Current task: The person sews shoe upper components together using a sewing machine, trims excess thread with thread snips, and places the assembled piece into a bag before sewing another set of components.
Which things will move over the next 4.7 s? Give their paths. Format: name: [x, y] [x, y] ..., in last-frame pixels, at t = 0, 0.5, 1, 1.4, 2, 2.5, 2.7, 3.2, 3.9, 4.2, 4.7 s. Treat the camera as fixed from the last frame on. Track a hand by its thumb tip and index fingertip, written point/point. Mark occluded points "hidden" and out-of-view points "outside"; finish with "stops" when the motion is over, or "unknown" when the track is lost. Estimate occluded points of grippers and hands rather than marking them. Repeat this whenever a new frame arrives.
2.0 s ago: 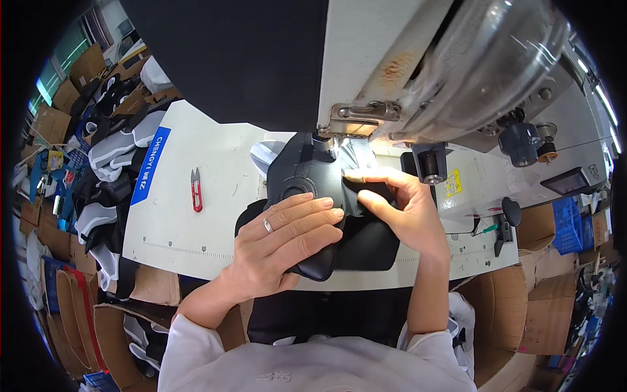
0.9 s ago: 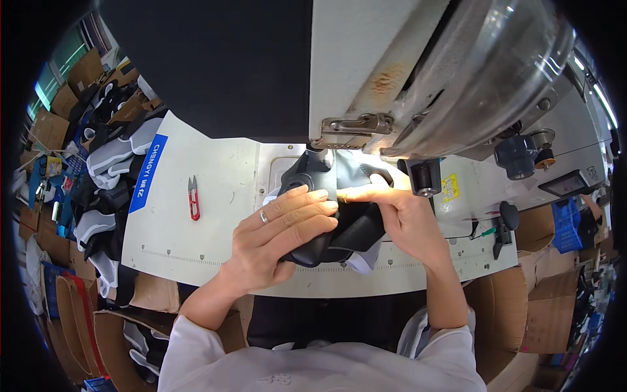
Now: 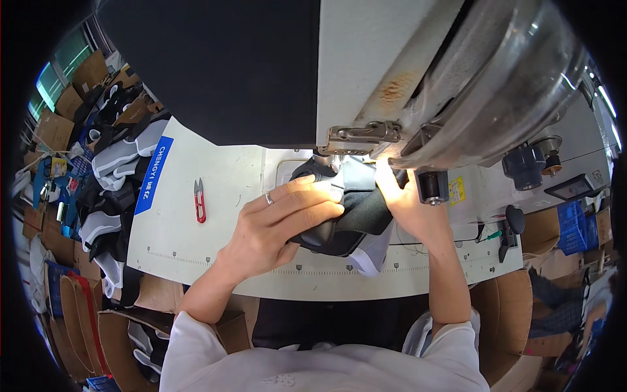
black shoe upper with grey-white lining: [348, 211] [355, 203] [350, 203] [314, 236] [294, 256] [310, 173] [307, 177] [308, 178] [307, 177] [309, 174] [313, 168]
left hand: [296, 229]/[331, 208] [285, 216]/[328, 193] [297, 206]/[329, 182] [276, 208]/[274, 197] [246, 230]/[247, 207] [297, 199]/[317, 181] [303, 209]/[324, 197] [304, 214]/[320, 205] [307, 213]/[320, 206] [296, 205]/[307, 196] [297, 197]/[314, 175]
right hand: [383, 172]/[387, 169] [382, 175]/[388, 175] [378, 174]/[389, 171] [348, 230]/[353, 194] [341, 252]/[342, 217] [359, 168]/[351, 162] [365, 168]/[360, 156] [362, 175]/[359, 174] [362, 177]/[364, 173] [365, 176]/[364, 172] [369, 164]/[367, 170]

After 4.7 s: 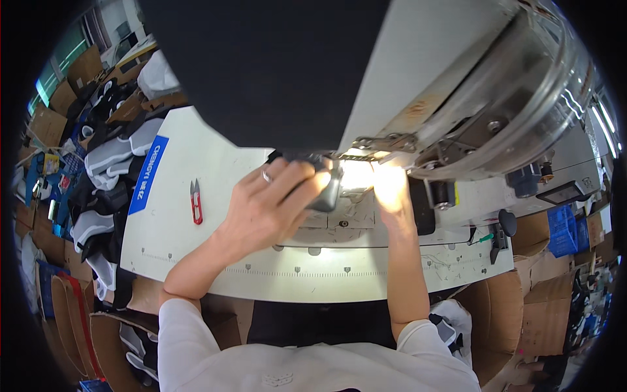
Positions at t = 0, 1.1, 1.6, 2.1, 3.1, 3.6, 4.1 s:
black shoe upper with grey-white lining: [315, 171] [300, 262] [308, 261] [313, 271] [320, 257] [314, 246] [302, 246]
left hand: [300, 200]/[319, 179] [299, 226]/[298, 181] [312, 206]/[306, 179] [314, 215]/[301, 191] [316, 162]/[314, 157] [315, 157]/[319, 144] [315, 147]/[315, 138]
right hand: [369, 169]/[366, 174] [299, 260]/[334, 260] [313, 245]/[346, 262] [326, 241]/[335, 241] [329, 212]/[332, 227] [336, 199]/[332, 195] [333, 192]/[327, 201]

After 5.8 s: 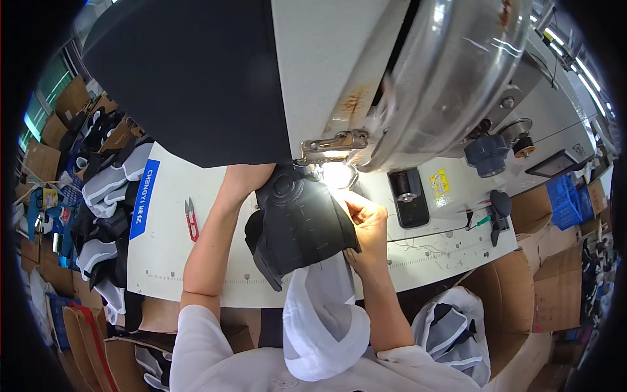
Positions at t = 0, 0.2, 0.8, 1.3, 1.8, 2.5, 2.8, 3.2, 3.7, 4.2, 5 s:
black shoe upper with grey-white lining: [304, 235] [315, 250] [332, 250] [328, 249] [330, 247] [353, 257] [350, 257] [349, 257] [353, 262] [495, 347] hidden
red thread snips: [191, 220] [191, 220] [203, 239] [286, 276] [287, 241] [311, 245] [296, 245] [305, 242] [318, 241] [220, 236] [214, 242]
left hand: [277, 144]/[282, 135] [285, 159]/[287, 151] [202, 246]/[201, 235] [289, 280]/[282, 274] [298, 238]/[289, 230] [320, 240]/[311, 234] [307, 240]/[299, 235] [307, 245]/[300, 237] [312, 243]/[308, 238] [219, 232]/[211, 220] [147, 263]/[132, 253]
right hand: [334, 195]/[327, 213] [338, 224]/[341, 225] [323, 277]/[313, 269] [325, 274]/[316, 250] [321, 274]/[346, 227] [333, 287]/[366, 238] [332, 288]/[365, 238] [332, 290]/[364, 240] [335, 289]/[366, 238] [475, 341]/[485, 333] [456, 266]/[457, 268]

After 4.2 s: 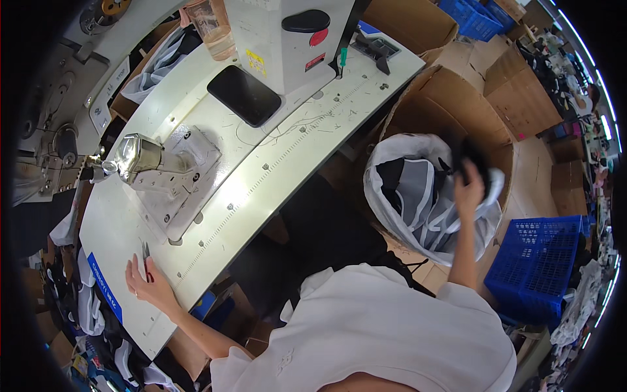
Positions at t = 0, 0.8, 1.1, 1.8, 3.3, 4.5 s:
red thread snips: [148, 263] [144, 276] stops
black shoe upper with grey-white lining: [126, 360] [126, 360] [126, 360] [82, 368] [127, 219] [136, 196]
left hand: [146, 260]/[136, 257] [138, 328]/[125, 332] [133, 364]/[120, 370] unknown
right hand: [451, 180]/[456, 166] [344, 120]/[353, 121] [294, 134]/[297, 133] [208, 210]/[213, 209] [200, 69]/[202, 71] [169, 156]/[160, 152]

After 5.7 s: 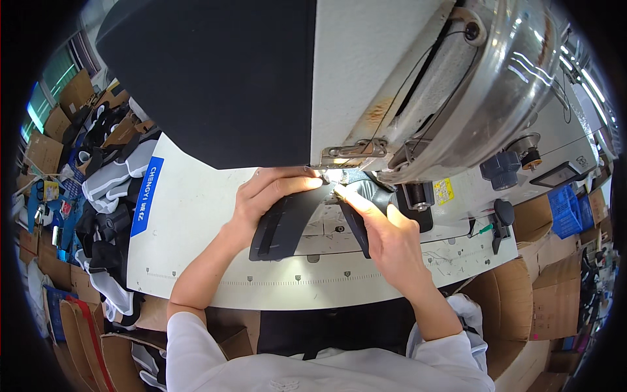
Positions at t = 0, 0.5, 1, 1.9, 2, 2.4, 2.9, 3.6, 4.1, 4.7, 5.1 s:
black shoe upper with grey-white lining: [306, 208] [315, 225] [314, 223] [324, 214] [324, 212] [326, 207] [329, 198] [331, 184] [330, 184] [332, 182] [314, 176]
left hand: [308, 207]/[314, 181] [302, 219]/[322, 194] [298, 217]/[317, 189] [301, 229]/[318, 207] [302, 229]/[318, 209] [297, 219]/[314, 200] [293, 222]/[314, 200] [295, 212]/[315, 200] [299, 201]/[316, 195] [305, 203]/[311, 199] [296, 189]/[311, 184]
right hand: [364, 217]/[350, 193] [354, 211]/[355, 189] [346, 209]/[343, 187] [343, 208]/[356, 178] [344, 206]/[356, 176] [344, 203]/[353, 181] [346, 200]/[359, 175] [349, 199]/[363, 174] [350, 205]/[363, 179] [344, 210]/[342, 199] [340, 204]/[347, 191]

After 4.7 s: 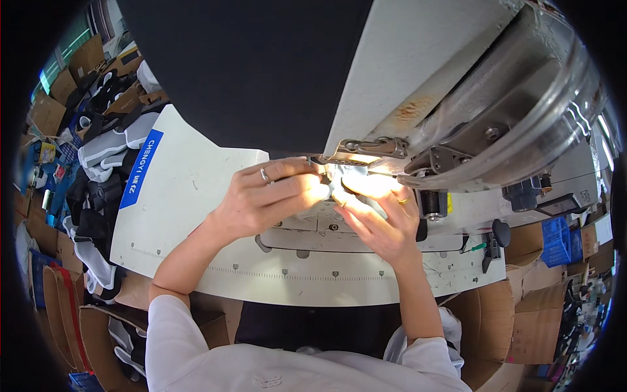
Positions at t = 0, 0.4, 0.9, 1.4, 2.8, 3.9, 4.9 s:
black shoe upper with grey-white lining: [335, 178] [317, 169] [295, 159] [266, 238] [307, 246] [308, 240] [303, 238]
left hand: [304, 196]/[312, 194] [296, 180]/[313, 177] [267, 168]/[284, 145] [258, 247]/[237, 200] [294, 222]/[283, 206] [295, 213]/[293, 204] [294, 201]/[292, 195]
right hand: [343, 209]/[343, 197] [339, 202]/[348, 190] [334, 219]/[343, 209] [291, 264]/[288, 248] [352, 200]/[361, 193] [357, 205]/[356, 198] [357, 207]/[352, 195]

